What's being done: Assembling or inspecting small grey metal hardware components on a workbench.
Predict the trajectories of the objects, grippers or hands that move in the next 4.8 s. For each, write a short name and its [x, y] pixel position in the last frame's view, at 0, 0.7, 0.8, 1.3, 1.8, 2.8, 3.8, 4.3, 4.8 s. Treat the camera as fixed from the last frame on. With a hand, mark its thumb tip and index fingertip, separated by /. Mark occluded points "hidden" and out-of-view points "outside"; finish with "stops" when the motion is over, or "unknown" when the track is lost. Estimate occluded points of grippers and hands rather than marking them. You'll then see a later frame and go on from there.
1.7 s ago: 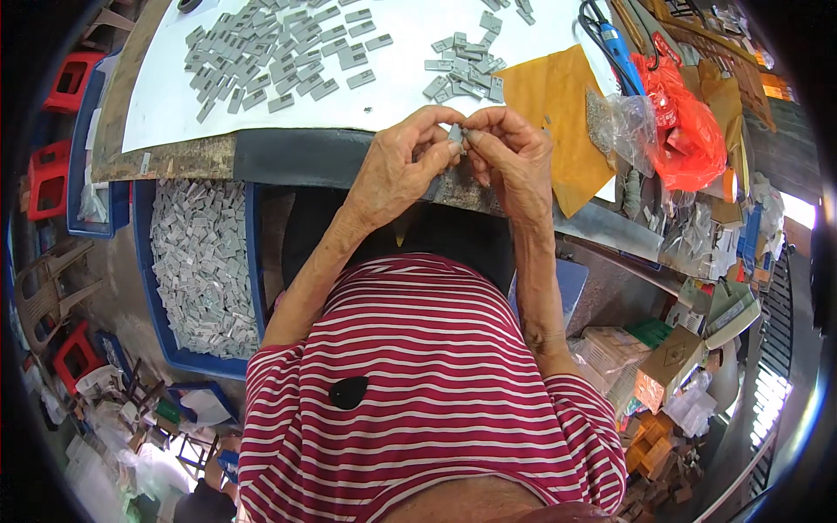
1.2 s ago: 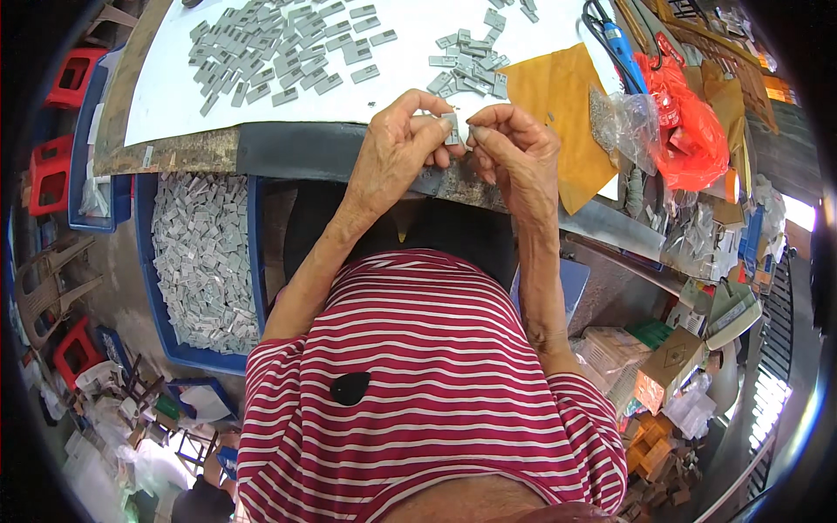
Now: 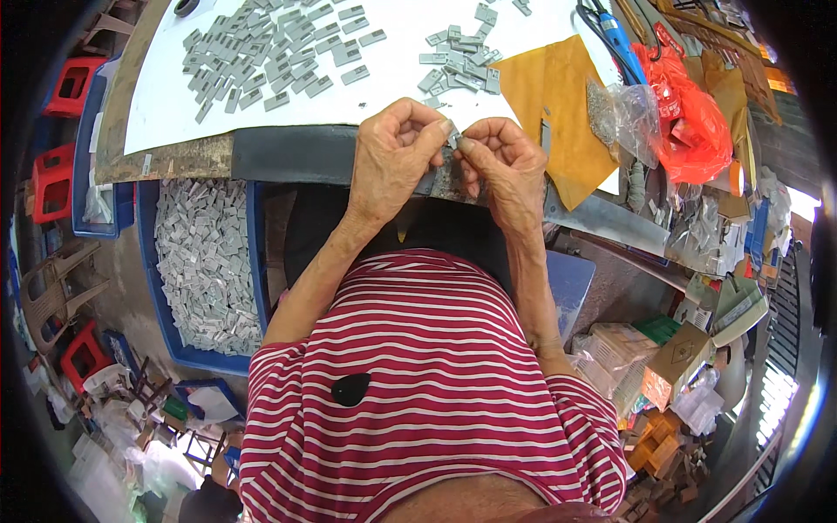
grey rectangular slotted piece: [452, 136] [456, 139] [459, 140] [455, 135] [389, 55] hidden [377, 47] stops
left hand: [448, 127]/[445, 129] [448, 132]/[449, 129] [449, 137]/[454, 129] [452, 144]/[454, 121] [390, 61]/[380, 50] [381, 52]/[374, 43] [424, 113]/[424, 104] [421, 106]/[426, 93] [435, 117]/[437, 106]
right hand: [465, 141]/[467, 135] [469, 139]/[465, 137] [471, 139]/[467, 138] [473, 132]/[466, 127] [479, 137]/[468, 128] [484, 152]/[474, 142] [564, 137]/[560, 127] [554, 116]/[555, 113] [558, 112]/[560, 111]

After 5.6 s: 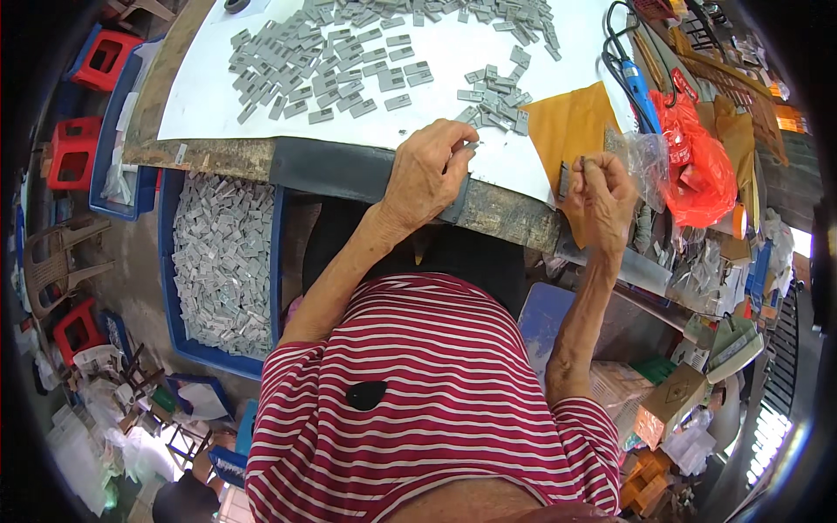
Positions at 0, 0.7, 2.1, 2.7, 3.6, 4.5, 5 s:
right hand: [585, 159]/[581, 164] [521, 166]/[521, 162] [505, 158]/[502, 151] [495, 162]/[492, 155] [492, 161]/[490, 155] [512, 162]/[511, 151] [514, 163]/[510, 150]

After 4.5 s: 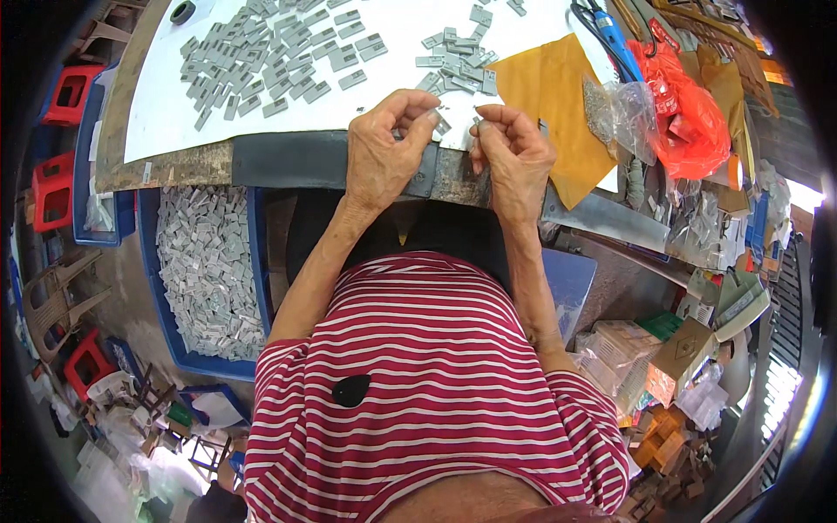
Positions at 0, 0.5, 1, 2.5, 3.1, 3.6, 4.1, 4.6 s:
right hand: [483, 124]/[480, 113] [485, 125]/[479, 112] [487, 124]/[484, 111] [488, 128]/[482, 118] [475, 123]/[469, 113] [462, 124]/[458, 117] [472, 119]/[466, 108] [460, 127]/[459, 117]

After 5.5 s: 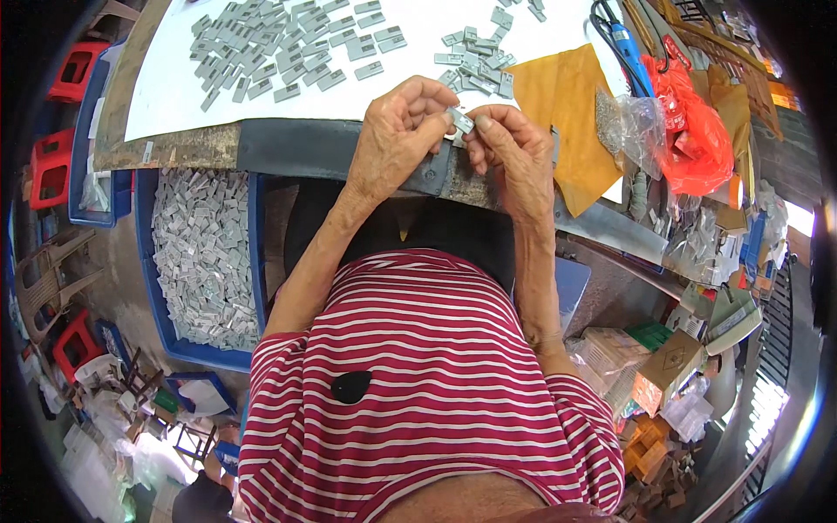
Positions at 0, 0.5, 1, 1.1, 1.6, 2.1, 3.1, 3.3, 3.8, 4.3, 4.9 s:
grey rectangular slotted piece: [460, 120] [462, 119] [465, 116] [464, 112] [474, 110] [466, 107] [453, 99] [454, 100] [456, 103] [456, 105] [451, 109]
right hand: [481, 122]/[470, 118] [482, 125]/[473, 116] [488, 120]/[478, 109] [486, 119]/[477, 108] [493, 114]/[474, 100] [489, 111]/[473, 94] [486, 109]/[482, 91] [488, 108]/[482, 95] [490, 108]/[483, 103] [481, 103]/[477, 101] [470, 104]/[469, 100]

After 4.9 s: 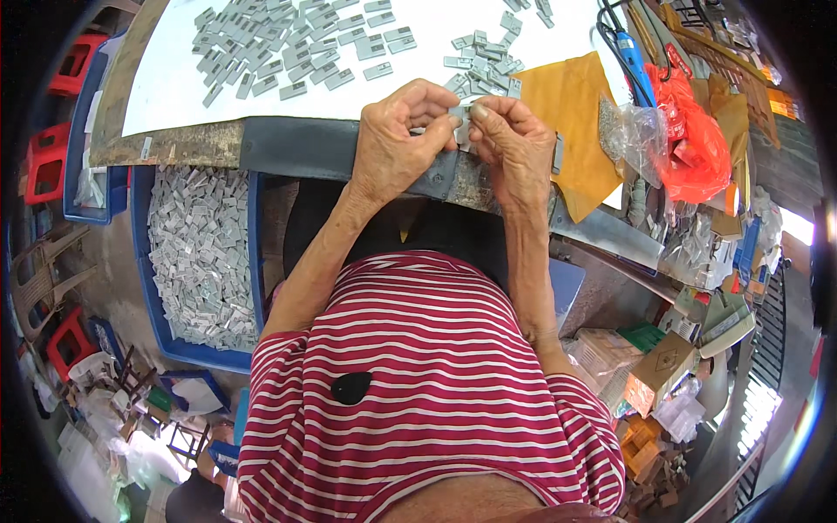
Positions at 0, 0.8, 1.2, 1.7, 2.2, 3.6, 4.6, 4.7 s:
grey rectangular slotted piece: [459, 114] [458, 110] [463, 113] [456, 113] [362, 70] hidden hidden hidden
left hand: [453, 121]/[453, 107] [444, 113]/[450, 98] [451, 116]/[457, 101] [447, 124]/[448, 105] [357, 86]/[350, 69] [382, 1]/outside [455, 49]/[458, 41] [457, 53]/[462, 41]
right hand: [478, 110]/[477, 105] [480, 112]/[472, 104] [477, 121]/[472, 107] [470, 122]/[466, 107] [484, 127]/[481, 110] [475, 139]/[478, 124] [573, 151]/[574, 144] [570, 144]/[571, 139]

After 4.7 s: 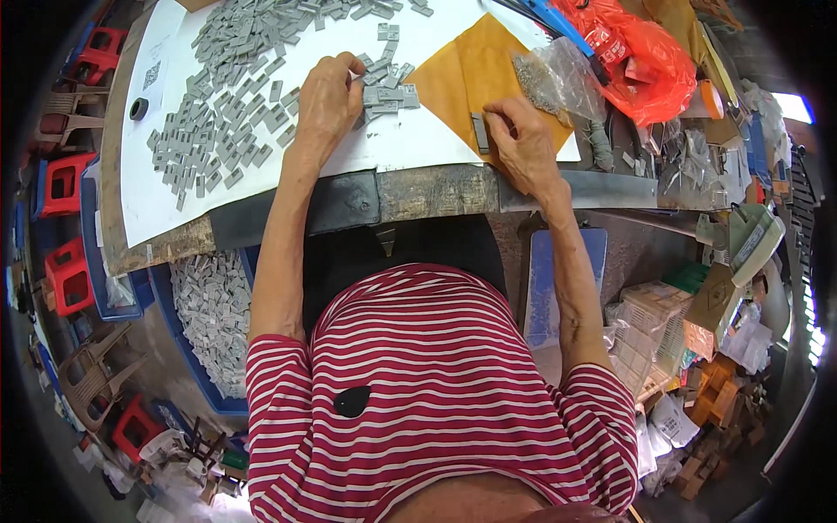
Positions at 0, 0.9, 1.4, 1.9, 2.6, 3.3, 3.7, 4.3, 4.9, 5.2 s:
grey rectangular slotted piece: hidden [367, 82] [376, 67] [397, 99] [393, 130] [394, 135] [405, 143] [401, 147] [401, 137] [350, 106]
left hand: [356, 83]/[356, 70] [363, 87]/[361, 79] [364, 78]/[360, 70] [391, 106]/[393, 91] [384, 135]/[396, 117] [383, 126]/[385, 123] [392, 133]/[392, 132] [391, 138]/[390, 133] [396, 144]/[395, 126] [354, 109]/[348, 96]
right hand: [494, 117]/[494, 111] [482, 118]/[483, 113] [490, 106]/[492, 114] [504, 99]/[498, 105] [417, 127]/[415, 129] [418, 138]/[417, 135] [415, 142]/[418, 136] [409, 142]/[409, 138] [415, 128]/[411, 127] [418, 109]/[408, 107]

